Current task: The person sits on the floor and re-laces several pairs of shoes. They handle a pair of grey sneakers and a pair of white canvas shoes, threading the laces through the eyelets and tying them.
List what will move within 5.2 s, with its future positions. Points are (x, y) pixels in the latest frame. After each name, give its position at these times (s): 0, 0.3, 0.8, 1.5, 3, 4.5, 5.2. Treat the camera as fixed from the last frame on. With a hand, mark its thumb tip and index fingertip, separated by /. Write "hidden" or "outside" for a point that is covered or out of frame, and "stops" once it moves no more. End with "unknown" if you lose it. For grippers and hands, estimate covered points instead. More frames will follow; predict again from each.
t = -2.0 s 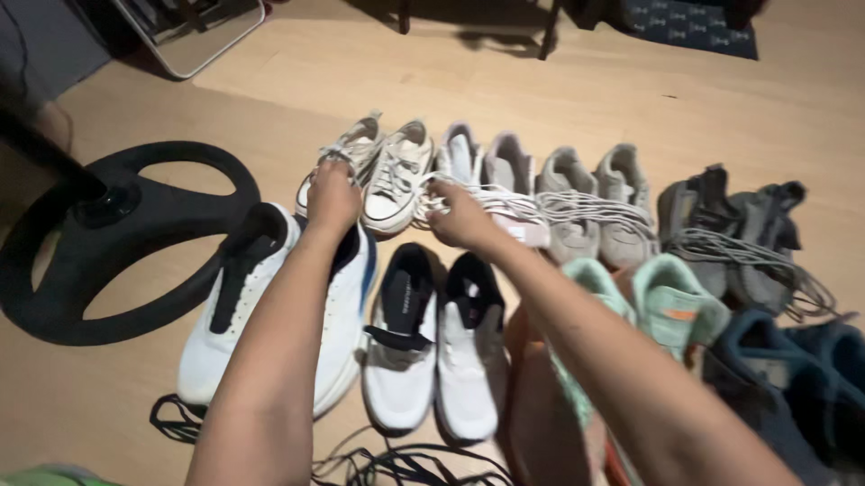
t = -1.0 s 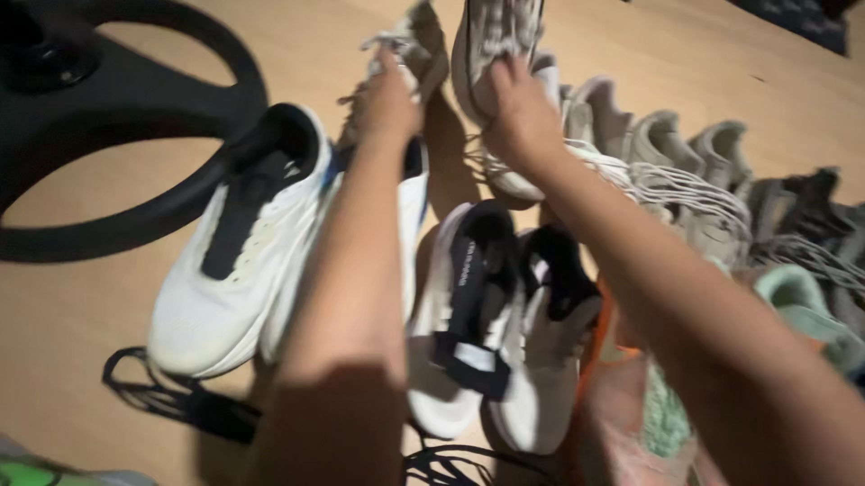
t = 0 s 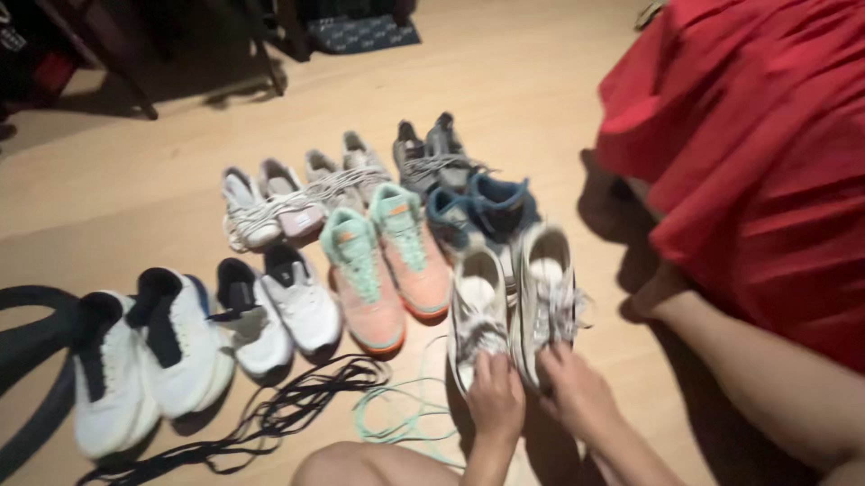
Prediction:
white canvas sneaker: (480, 317) (531, 369) (532, 389) (530, 395) (534, 405) stops
white canvas sneaker: (546, 300) (596, 361) (605, 402) (598, 395) (594, 363) stops
off-white shoelace: (481, 337) (532, 376) (529, 389) (525, 391) (534, 385) (536, 391) (548, 395)
off-white shoelace: (557, 311) (592, 348) (596, 363) (597, 338) stops
left hand: (511, 367)/(508, 359) (558, 411)/(557, 401) (547, 399)/(545, 379) (515, 357)/(531, 339) (516, 310)/(523, 305) (502, 394)/(503, 378) (506, 390)/(506, 374)
right hand: (546, 405)/(540, 361) (578, 429)/(577, 400) (592, 428)/(584, 398) (563, 357)/(553, 349) (532, 371)/(533, 365) (561, 367)/(560, 372) (618, 350)/(614, 346)

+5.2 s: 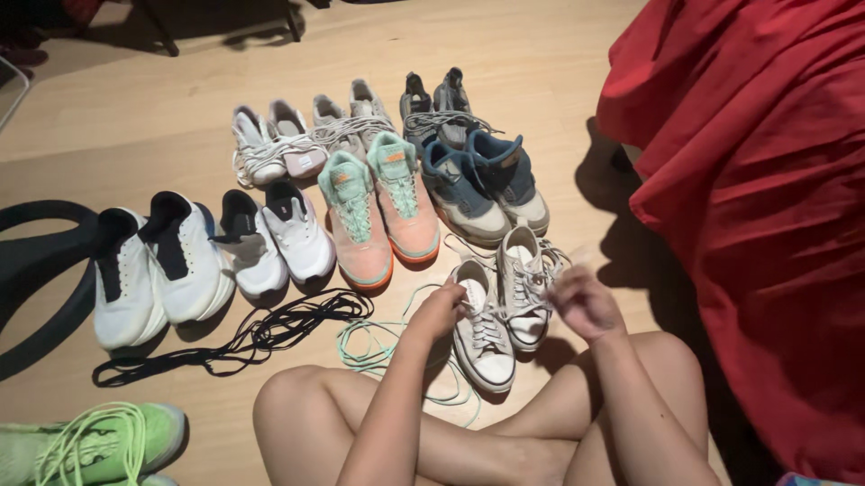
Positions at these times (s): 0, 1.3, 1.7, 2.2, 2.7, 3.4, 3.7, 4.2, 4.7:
off-white shoelace: (497, 317) (479, 318) (480, 324) (472, 306) (482, 319) (494, 302) (493, 301) (496, 310) (491, 322)
left hand: (462, 310)/(464, 297) (463, 284)/(461, 288) (480, 303)/(476, 292) (430, 270)/(427, 269) (471, 299)/(471, 286) (464, 286)/(468, 284) (462, 278)/(467, 282) (466, 297)/(470, 288) (483, 302)/(483, 299)
right hand: (566, 283)/(564, 279) (510, 293)/(503, 295) (500, 301)/(487, 290) (517, 293)/(502, 285) (489, 306)/(490, 299) (525, 279)/(518, 285) (555, 276)/(558, 277) (546, 286)/(537, 285) (505, 303)/(500, 296)

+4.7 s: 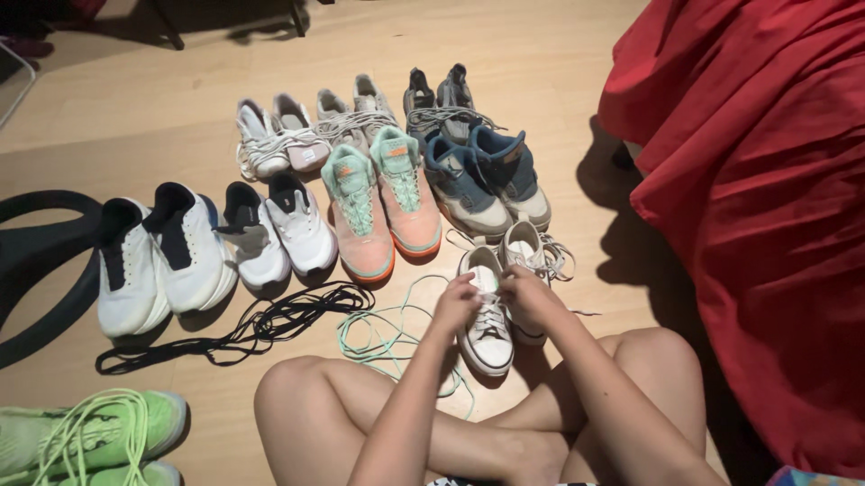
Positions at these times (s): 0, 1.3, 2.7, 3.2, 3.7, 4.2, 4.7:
left hand: (481, 298)/(481, 294) (473, 275)/(474, 273) (470, 327)/(465, 304) (474, 324)/(467, 298) (474, 324)/(468, 298) (473, 320)/(482, 306) (472, 305)/(475, 301)
right hand: (503, 298)/(498, 291) (506, 299)/(500, 298) (518, 303)/(510, 301) (524, 304)/(516, 311) (488, 310)/(486, 301) (558, 271)/(558, 268) (514, 303)/(503, 299)

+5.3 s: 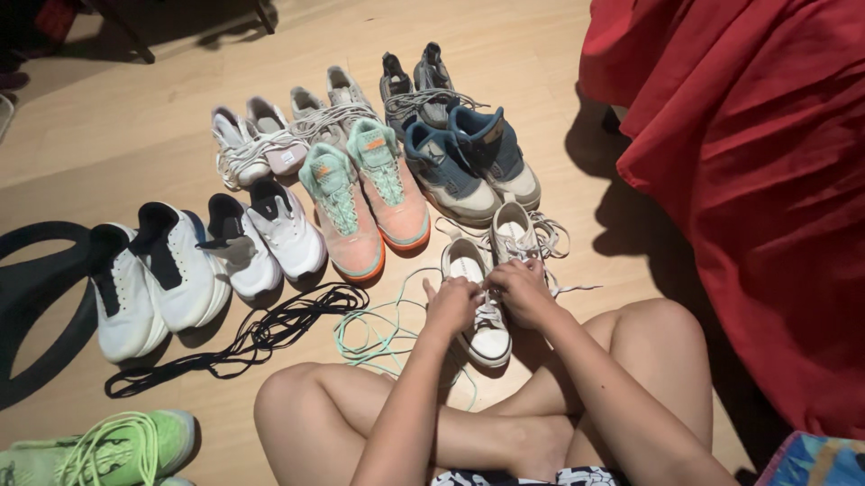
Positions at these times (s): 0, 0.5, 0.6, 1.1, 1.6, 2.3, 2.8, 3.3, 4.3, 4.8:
off-white shoelace: (485, 313) (474, 314) (477, 316) (456, 314) (484, 313) (486, 308) (504, 297) (486, 288) (489, 313) (486, 314)
left hand: (480, 301)/(479, 287) (465, 296)/(458, 273) (474, 303)/(469, 289) (367, 277)/(350, 273) (474, 318)/(456, 287) (473, 320)/(466, 293) (480, 301)/(481, 298) (474, 297)/(472, 274) (477, 306)/(478, 303) (478, 310)/(475, 310)
right hand: (499, 292)/(487, 288) (494, 294)/(485, 290) (493, 296)/(485, 289) (495, 290)/(487, 285) (492, 296)/(493, 290) (510, 282)/(509, 290) (540, 257)/(536, 264) (477, 299)/(480, 312) (516, 297)/(504, 294) (495, 298)/(489, 291)

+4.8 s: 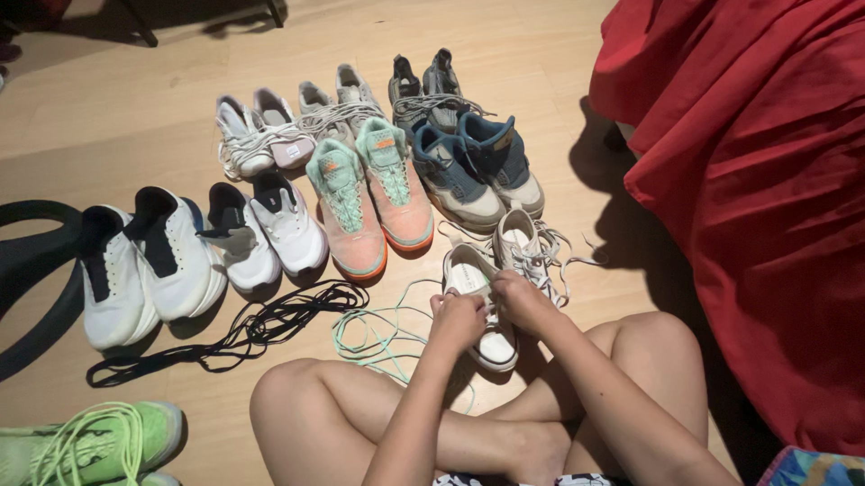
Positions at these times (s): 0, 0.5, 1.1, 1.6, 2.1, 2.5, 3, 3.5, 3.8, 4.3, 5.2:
off-white shoelace: (489, 319) (497, 315) (471, 318) (496, 315) (498, 302) (512, 300) (509, 294) (490, 313) (482, 316) (446, 311) (474, 313)
left hand: (482, 314)/(479, 313) (493, 321)/(487, 296) (434, 296)/(420, 280) (484, 336)/(469, 302) (487, 330)/(463, 298) (491, 332)/(467, 299) (495, 333)/(471, 298) (489, 315)/(488, 314) (462, 301)/(464, 311) (396, 249)/(392, 261) (458, 307)/(457, 307)
right hand: (500, 302)/(495, 295) (505, 294)/(502, 288) (508, 305)/(498, 295) (520, 303)/(519, 307) (543, 282)/(537, 293) (553, 269)/(549, 276) (539, 260)/(529, 254) (495, 299)/(494, 285) (509, 297)/(505, 284) (517, 299)/(503, 281) (515, 306)/(498, 287)

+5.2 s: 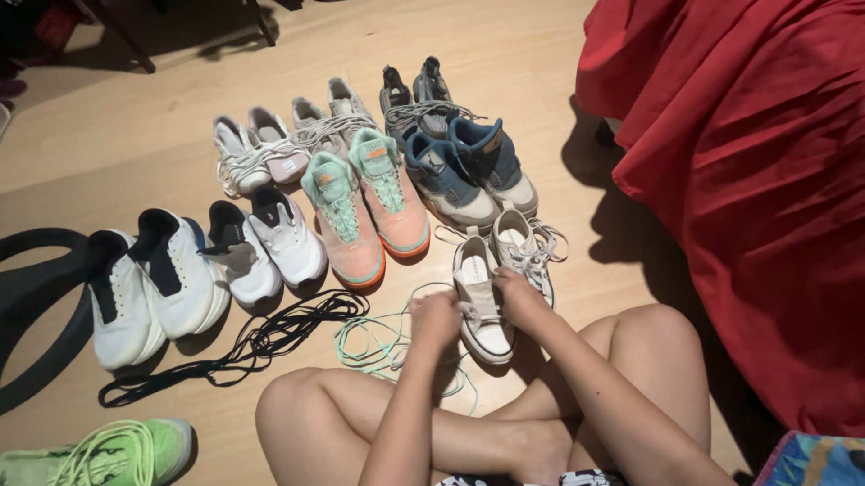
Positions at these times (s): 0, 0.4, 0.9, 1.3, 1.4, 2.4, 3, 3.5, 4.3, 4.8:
off-white shoelace: (473, 312) (424, 294) (449, 294) (461, 319) (455, 342) (449, 301) stops
off-white shoelace: (538, 254) (538, 254) (538, 254) (538, 254) (538, 254) (542, 245) (548, 234) (547, 235) (530, 255) (533, 251)
left hand: (456, 306)/(456, 306) (349, 254)/(354, 256) (409, 238)/(416, 247) (474, 303)/(466, 298) (480, 315)/(468, 306) (527, 242)/(522, 238) (521, 243)/(520, 241) (521, 246)/(516, 243) (521, 250)/(517, 247) (527, 245)/(516, 248)
right hand: (513, 303)/(495, 284) (518, 298)/(496, 280) (467, 314)/(467, 318) (492, 285)/(479, 280) (528, 273)/(520, 265) (564, 244)/(559, 248) (598, 221)/(592, 223) (586, 225)/(588, 218) (540, 245)/(536, 239) (540, 244)/(536, 241)

